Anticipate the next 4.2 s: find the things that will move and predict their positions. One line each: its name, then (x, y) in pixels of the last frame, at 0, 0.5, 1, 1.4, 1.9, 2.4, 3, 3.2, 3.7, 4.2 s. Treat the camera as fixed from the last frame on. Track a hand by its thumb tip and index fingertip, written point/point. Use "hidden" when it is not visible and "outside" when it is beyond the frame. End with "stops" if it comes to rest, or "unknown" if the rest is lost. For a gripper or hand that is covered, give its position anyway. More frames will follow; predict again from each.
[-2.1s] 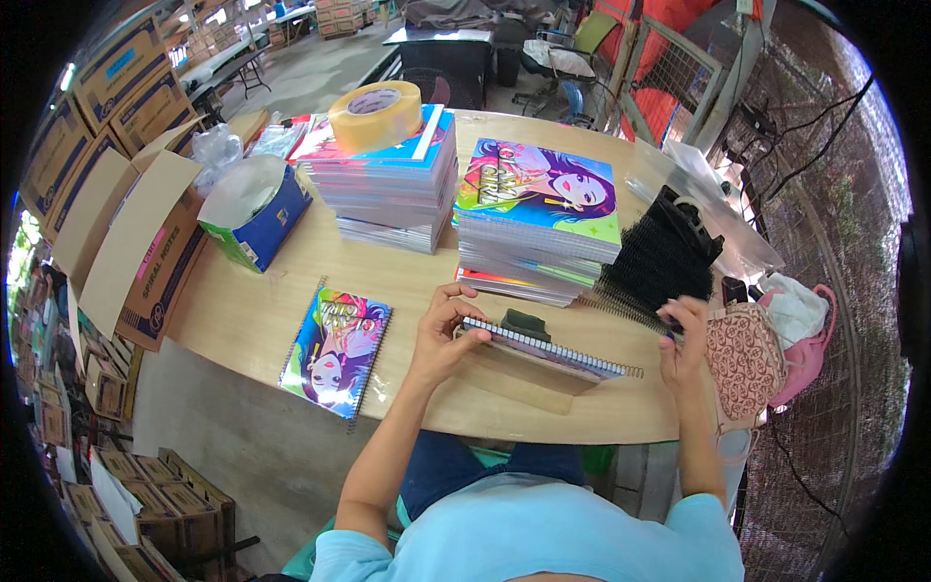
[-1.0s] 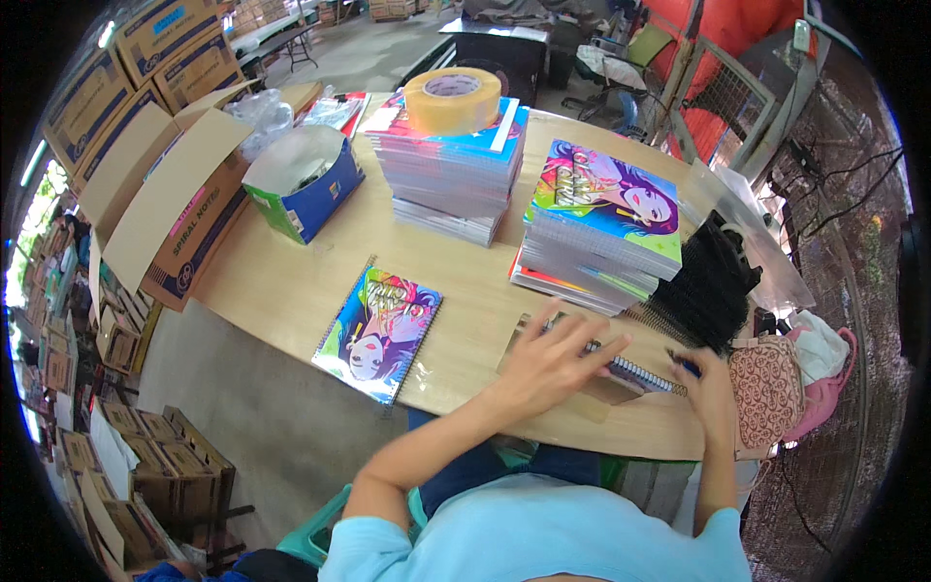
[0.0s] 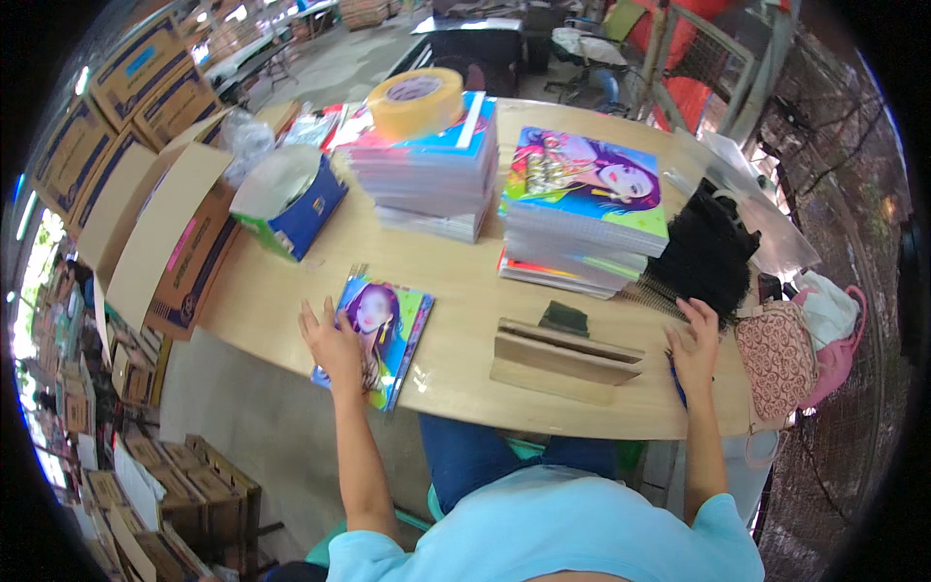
colorful Glam Girl notebook: (586, 180) (581, 186) (591, 161) stops
stack of unbound notebooks: (579, 233) (565, 223) (575, 197) stops
blue-handled scissors: hidden (635, 211) (635, 211) (635, 211) (635, 211) (635, 211) (635, 211) (635, 211) (621, 203) (674, 103)
clear plastic bag: (749, 204) (749, 204) (749, 204) (744, 177) (746, 236) (745, 236) (768, 245) (762, 243) (750, 236) (751, 236)
left hand: (337, 311)/(324, 299) (507, 286)/(501, 255) (503, 266)/(497, 241) (500, 267)/(497, 249) (484, 271)/(475, 259) (492, 266)/(479, 252) (472, 250)/(456, 227) (611, 259)/(634, 241) (624, 202)/(614, 193) (682, 123)/(679, 117)
right hand: (670, 332)/(679, 304) (579, 306)/(608, 260) (624, 271)/(633, 248) (767, 199)/(759, 194) (763, 228)/(766, 220) (762, 234)/(760, 235) (753, 212)/(762, 210) (750, 220)/(759, 208) (757, 253)/(763, 227) (762, 229)/(769, 219)

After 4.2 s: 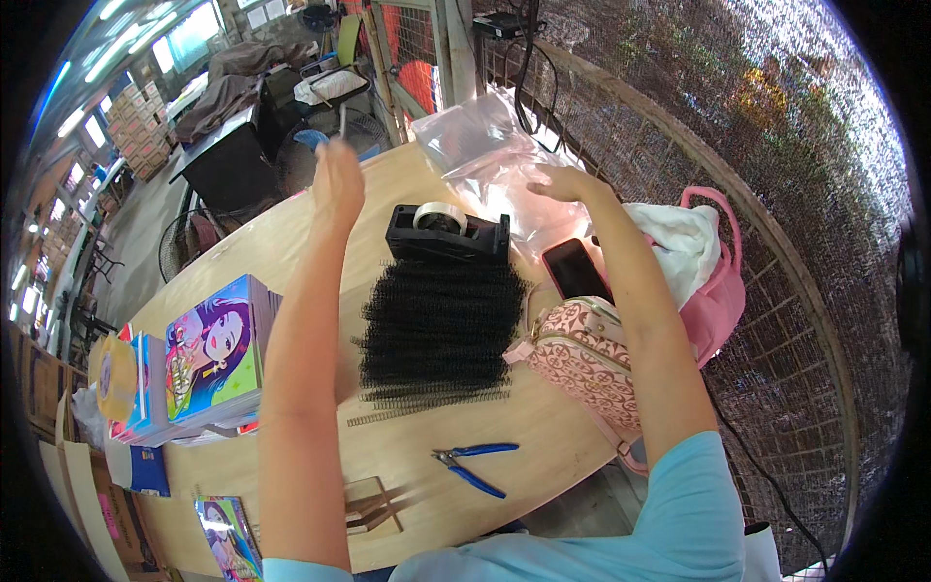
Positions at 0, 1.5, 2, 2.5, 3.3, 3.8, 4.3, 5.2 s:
colorful Glam Girl notebook: (212, 349) (212, 349) (212, 349) (225, 322) (235, 513) (241, 512) (355, 495) (296, 524)
blue-handled scissors: (320, 148) (527, 213) stops
clear plastic bag: (524, 201) (477, 228) stops
dark green rubber pad: (308, 486) (308, 486) (308, 486) (322, 465) (313, 457) stops
slotted cardboard stand: (356, 509) (356, 509) (336, 513) (293, 559) stops
left hand: (347, 159)/(341, 153) (258, 545)/(208, 516) (320, 513)/(286, 490) (199, 353)/(178, 350) (237, 512)/(226, 503) (240, 510)/(226, 501) (312, 522)/(270, 485) (343, 516)/(336, 514)
right hand: (526, 190)/(538, 165) (414, 543)/(393, 481) (432, 438)/(417, 403) (344, 472)/(326, 444) (252, 527)/(238, 514) (258, 527)/(241, 514) (385, 504)/(378, 465) (382, 490)/(361, 484)

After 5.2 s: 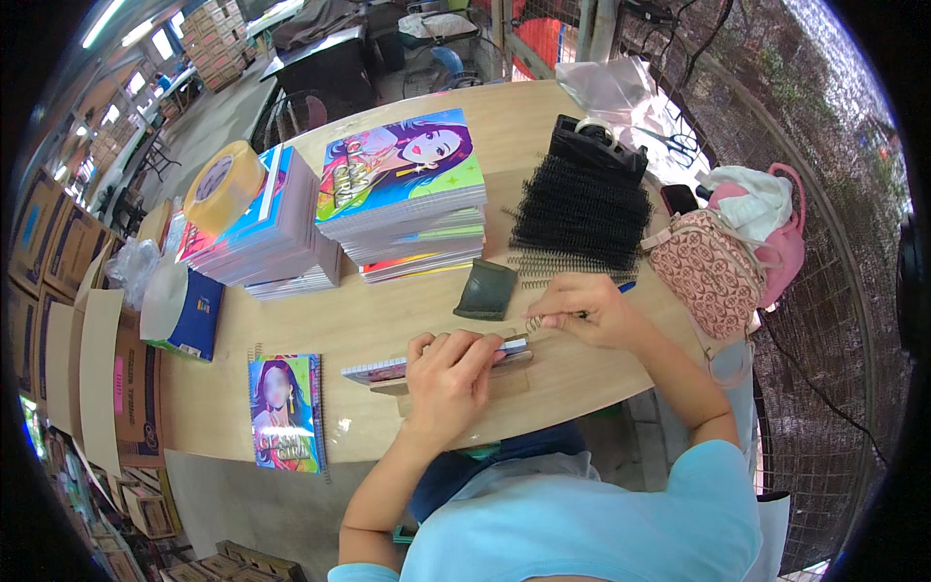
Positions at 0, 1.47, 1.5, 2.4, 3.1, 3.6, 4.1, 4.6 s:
dark green rubber pad: (486, 290) (486, 290) (486, 290) (490, 281) (528, 296) (530, 329) (528, 306) (508, 334)
black spiral binding coil: (579, 313) (558, 339) (558, 341) (555, 342) (555, 342) (554, 361) (562, 344) (540, 361)
left hand: (497, 353)/(498, 344) (497, 359)/(495, 349) (497, 359)/(496, 350) (516, 354)/(507, 343) (505, 363)/(480, 348) (450, 355)/(387, 341) (498, 357)/(470, 351) (453, 355)/(404, 343)
right hand: (546, 325)/(530, 315) (527, 358)/(520, 339) (526, 359)/(519, 337) (503, 319)/(478, 280) (546, 315)/(523, 293) (561, 336)/(519, 320) (540, 327)/(527, 305) (529, 341)/(501, 334)

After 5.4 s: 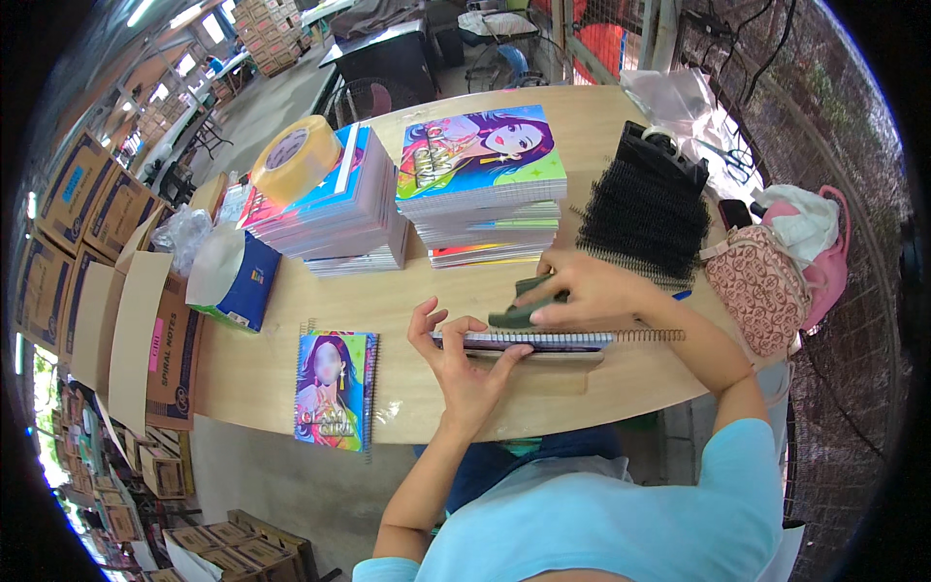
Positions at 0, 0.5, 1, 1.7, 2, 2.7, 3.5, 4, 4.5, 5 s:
colorful Glam Girl notebook: (524, 343) (520, 350) (528, 344) (522, 343) (521, 344) (509, 346) (336, 390) (341, 383) stops
colorful Glam Girl notebook: (479, 151) (479, 151) (479, 151) (479, 151) (479, 151) (479, 151) (479, 151) (470, 151) (388, 304) (517, 328)
blue-handled cutting pliers: (679, 295) (679, 295) (679, 295) (669, 314) (491, 256) (596, 280) (653, 327) stops
dark green rubber pad: (524, 306) (507, 319) (480, 306) stops
black spiral binding coil: (596, 338) (563, 355) (550, 344) (539, 340) (539, 338) (527, 336) (376, 395) (342, 389) (301, 379) (301, 379)
left hand: (525, 348)/(478, 328) (455, 344)/(437, 330) (465, 346)/(423, 312) (462, 342)/(442, 309) (467, 339)/(441, 304) (440, 334)/(444, 331) (372, 327)/(366, 315) (414, 173)/(388, 167) (359, 314)/(343, 295) (450, 348)/(440, 310)
right hand: (536, 321)/(533, 298) (514, 324)/(496, 314) (495, 310)/(490, 287) (667, 320)/(673, 288) (506, 318)/(479, 294) (585, 296)/(587, 270) (574, 356)/(573, 319) (579, 363)/(573, 321) (481, 297)/(467, 282) (588, 334)/(586, 299)

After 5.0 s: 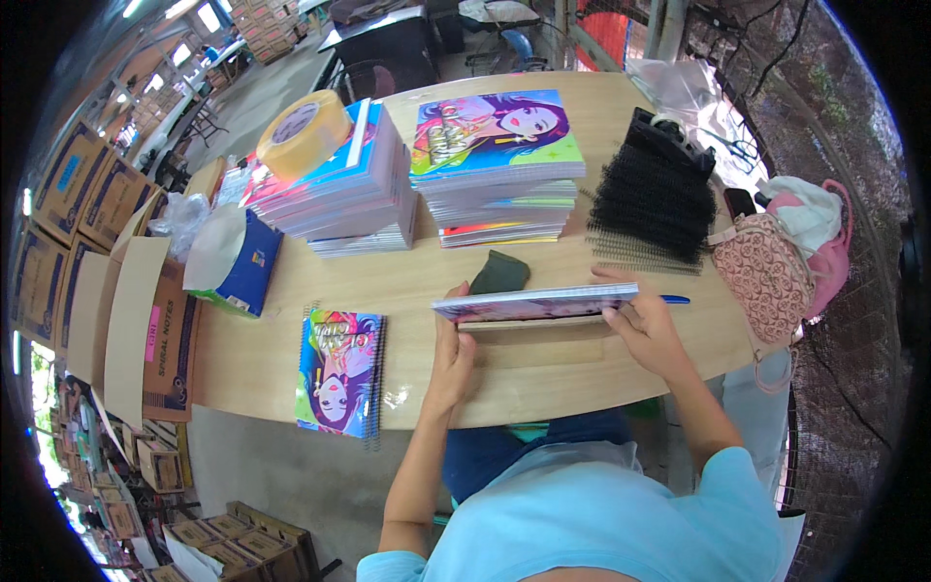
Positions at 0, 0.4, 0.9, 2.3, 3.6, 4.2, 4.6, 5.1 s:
colorful Glam Girl notebook: (535, 304) (549, 312) (527, 317) (553, 318) (527, 318) stops
dark green rubber pad: (500, 274) (500, 274) (500, 274) (533, 257) (622, 266) (592, 290) (550, 293) (528, 263)
black spiral binding coil: hidden (647, 272) (644, 301) (635, 308) (635, 308) (653, 314) (611, 326) (577, 316)
left hand: (462, 328)/(450, 289) (539, 358)/(480, 306) (595, 319)/(598, 310) (574, 312)/(577, 288) (555, 326)/(544, 315) (514, 321)/(474, 308) (514, 316)/(468, 298) (490, 311)/(455, 288)
right hand: (602, 313)/(599, 277) (619, 282)/(618, 263) (628, 310)/(621, 297) (554, 335)/(560, 274) (625, 290)/(598, 276) (611, 280)/(580, 289) (569, 300)/(547, 291) (535, 279)/(524, 281)

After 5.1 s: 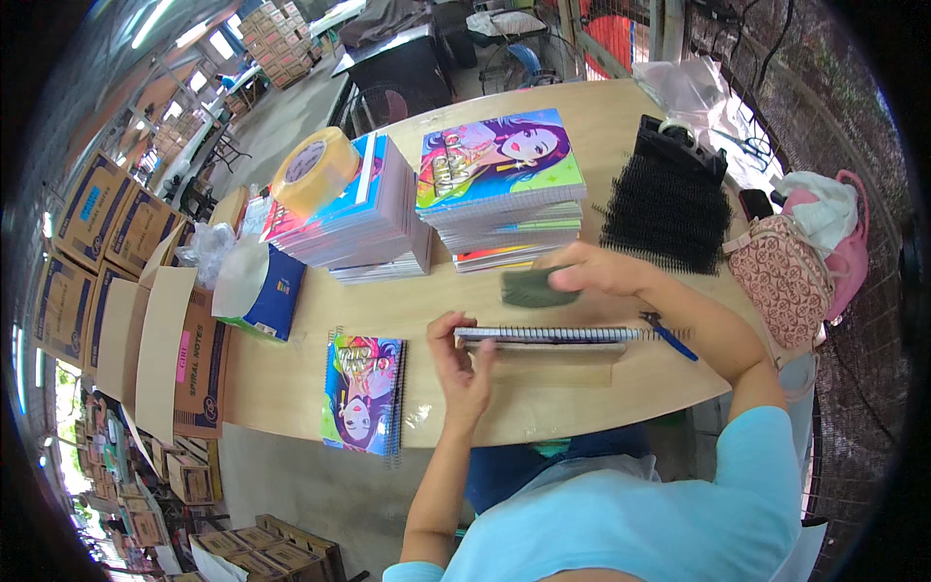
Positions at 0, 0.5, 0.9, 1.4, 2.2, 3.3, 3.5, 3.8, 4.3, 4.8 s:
colorful Glam Girl notebook: (543, 336) (545, 333) (543, 337) (543, 334) (543, 330) (342, 400) stops
colorful Glam Girl notebook: (498, 160) (498, 160) (498, 160) (498, 160) (498, 160) (498, 160) (500, 154) (479, 129) (406, 321) (485, 320)
blue-handled cutting pliers: (666, 332) (666, 332) (666, 332) (676, 304) (539, 287) (655, 343) stops
dark green rubber pad: (537, 287) (489, 306) (520, 300) stops
black spiral binding coil: (589, 335) (556, 332) (558, 335) (557, 331) (551, 324) (398, 394) stops
left hand: (502, 334)/(467, 314) (473, 338)/(428, 304) (483, 340)/(462, 321) (482, 335)/(456, 303) (484, 321)/(427, 289) (389, 285)/(369, 258) (443, 177)/(411, 171) (417, 149)/(388, 149) (392, 330)/(377, 314) (450, 334)/(437, 307)
right hand: (542, 304)/(535, 304) (497, 322)/(509, 313) (613, 299)/(615, 278) (666, 319)/(678, 291) (545, 296)/(541, 274) (602, 338)/(595, 305) (600, 347)/(596, 307) (622, 291)/(668, 214) (474, 315)/(459, 298) (558, 319)/(548, 301)

